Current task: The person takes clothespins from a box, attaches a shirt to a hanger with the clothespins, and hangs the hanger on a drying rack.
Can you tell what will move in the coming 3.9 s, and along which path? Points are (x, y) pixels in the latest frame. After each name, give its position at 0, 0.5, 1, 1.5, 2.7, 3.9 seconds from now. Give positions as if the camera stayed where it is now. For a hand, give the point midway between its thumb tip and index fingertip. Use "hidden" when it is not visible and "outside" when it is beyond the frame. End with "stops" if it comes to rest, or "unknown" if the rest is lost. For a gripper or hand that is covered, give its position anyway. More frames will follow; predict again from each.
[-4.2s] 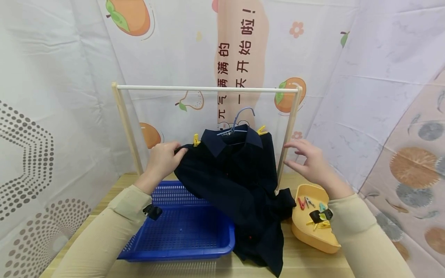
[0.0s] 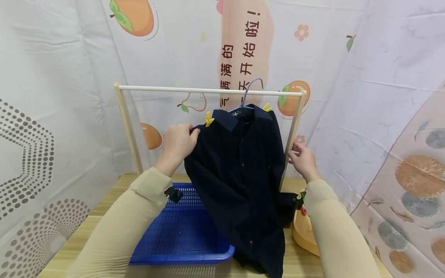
dark navy shirt pinned to a blue hanger with yellow clothespins: (243, 170) (247, 169) (251, 171) (254, 172) (257, 180) (253, 181)
left hand: (193, 133) (204, 131) (214, 132) (222, 132) (230, 144) (220, 149)

